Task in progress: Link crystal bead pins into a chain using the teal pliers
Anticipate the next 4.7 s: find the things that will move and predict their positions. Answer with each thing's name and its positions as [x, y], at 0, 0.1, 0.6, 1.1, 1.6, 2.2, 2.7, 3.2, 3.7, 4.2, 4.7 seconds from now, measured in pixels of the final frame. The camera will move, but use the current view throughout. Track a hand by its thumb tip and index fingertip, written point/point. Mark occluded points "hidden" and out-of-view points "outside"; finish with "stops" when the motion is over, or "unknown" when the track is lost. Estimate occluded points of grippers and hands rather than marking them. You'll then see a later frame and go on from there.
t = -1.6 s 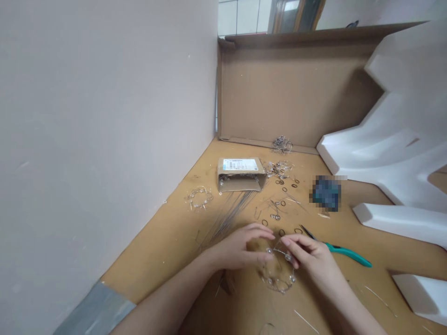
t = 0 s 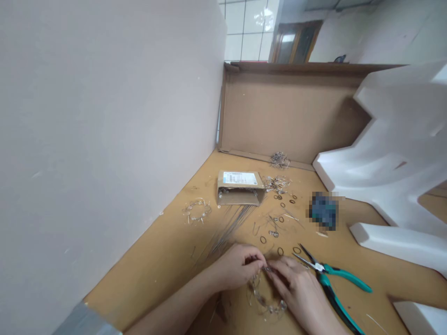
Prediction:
teal needle-nose pliers: [325, 274] [325, 274] [325, 274] [325, 274] [325, 274] [325, 274] [325, 274] [325, 274] [325, 274] [327, 274] [335, 265]
single crystal bead pin: hidden hidden hidden hidden [294, 208] [270, 226] [266, 244] [264, 253] [261, 254] [263, 259] [263, 260]
left hand: [262, 265]/[267, 270] [261, 263]/[264, 267] [257, 248]/[259, 245] [254, 245]/[256, 242] [249, 244]/[253, 244] [263, 238]/[267, 244] [269, 244]/[261, 242] [265, 255]/[259, 252] [264, 248]/[258, 254] [265, 253]/[258, 255] [263, 250]/[256, 251]
right hand: [272, 270]/[265, 270] [270, 271]/[266, 270] [294, 222]/[295, 215] unknown

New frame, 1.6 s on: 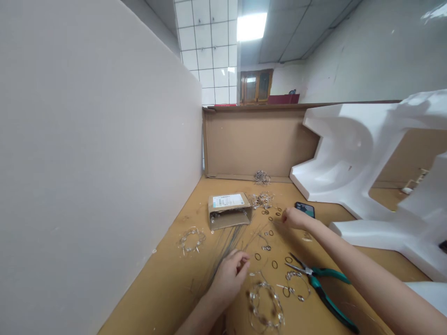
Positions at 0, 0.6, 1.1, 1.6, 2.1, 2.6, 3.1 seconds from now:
teal needle-nose pliers: [316, 277] [316, 277] [316, 277] [316, 277] [316, 277] [321, 278] [325, 267]
single crystal bead pin: [281, 220] [261, 240] [257, 256] [258, 267] [257, 268] [259, 273] [259, 273]
left hand: [246, 263]/[250, 263] [257, 254]/[261, 259] [259, 255]/[253, 256] [259, 267]/[255, 268] [257, 261]/[254, 270] [259, 266]/[255, 271] [256, 263]/[252, 267]
right hand: [280, 227]/[279, 223] [258, 254]/[257, 246] [258, 257]/[263, 260] [261, 272]/[263, 273] [257, 269]/[263, 282] [344, 308]/[321, 272] [328, 277]/[323, 264]

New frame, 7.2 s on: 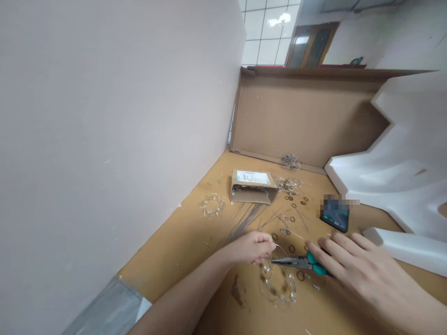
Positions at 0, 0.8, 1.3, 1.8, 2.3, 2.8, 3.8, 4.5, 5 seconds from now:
crystal bead chain: [279, 284] [279, 284] [279, 284] [279, 284] [279, 284] [279, 284] [285, 283] stops
teal needle-nose pliers: hidden [314, 265] [318, 265] [321, 264] [324, 264] [341, 253] stops
single crystal bead pin: [279, 247] [279, 249] [280, 256] [284, 240] [285, 241] [283, 254] [296, 253] [289, 264] hidden
left hand: [283, 246]/[267, 252] [283, 249]/[267, 254] [279, 251]/[270, 258] [277, 239]/[270, 248] [278, 240]/[271, 250] [284, 259]/[280, 265] [278, 267]/[282, 267] [278, 268]/[283, 267] [286, 261]/[293, 256]

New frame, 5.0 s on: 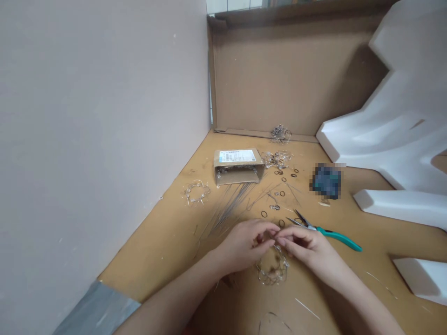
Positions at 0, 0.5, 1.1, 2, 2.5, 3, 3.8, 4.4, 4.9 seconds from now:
crystal bead chain: [272, 266] [267, 264] [270, 264] [270, 264] [270, 264] [269, 264] [272, 267] [268, 267] [265, 260]
left hand: [272, 241]/[280, 234] [267, 234]/[272, 232] [267, 237]/[271, 243] [263, 241]/[268, 247] [268, 237]/[267, 243] [270, 234]/[264, 236] [269, 239]/[269, 239] [267, 237]/[270, 237] [263, 238]/[268, 238]
right hand: [278, 240]/[275, 244] [280, 251]/[280, 251] [278, 245]/[275, 251] [277, 246]/[275, 256] [276, 247]/[275, 256] [278, 248]/[275, 255] [281, 252]/[273, 256] [281, 251]/[278, 256] [282, 249]/[280, 252]

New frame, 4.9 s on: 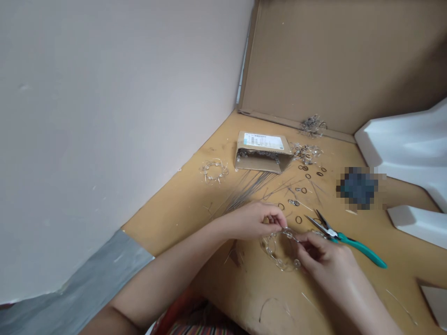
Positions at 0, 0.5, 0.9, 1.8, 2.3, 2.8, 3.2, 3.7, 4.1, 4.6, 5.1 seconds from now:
teal needle-nose pliers: [341, 239] [341, 239] [341, 239] [341, 239] [341, 239] [341, 239] [341, 239] [341, 239] [337, 243] [340, 243] [355, 246]
left hand: [280, 229]/[286, 230] [278, 227]/[283, 228] [279, 225]/[282, 229] [279, 220]/[277, 214] [285, 235]/[283, 232] [276, 231]/[284, 233] [277, 227]/[283, 233] [281, 224]/[282, 233] [284, 227]/[282, 235] [286, 234]/[285, 243] [285, 232]/[285, 239]
right hand: [296, 244]/[293, 246] [295, 242]/[292, 247] [294, 240]/[292, 243] [296, 242]/[289, 243] [292, 243]/[285, 242] [289, 241]/[284, 243] [287, 240]/[283, 244] [291, 244]/[289, 233] [337, 272]/[342, 246] [347, 262]/[347, 243] [334, 252]/[335, 237]

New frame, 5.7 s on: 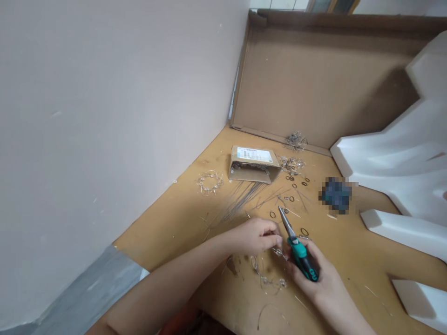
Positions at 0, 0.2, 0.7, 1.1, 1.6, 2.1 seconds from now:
teal needle-nose pliers: [298, 248] [297, 249] [302, 249] [332, 261] [299, 252] [300, 253]
right hand: [287, 262]/[288, 251] [286, 260]/[288, 254] [292, 259]/[291, 250] [317, 269]/[318, 255] [286, 256]/[291, 246] [286, 259]/[290, 249]

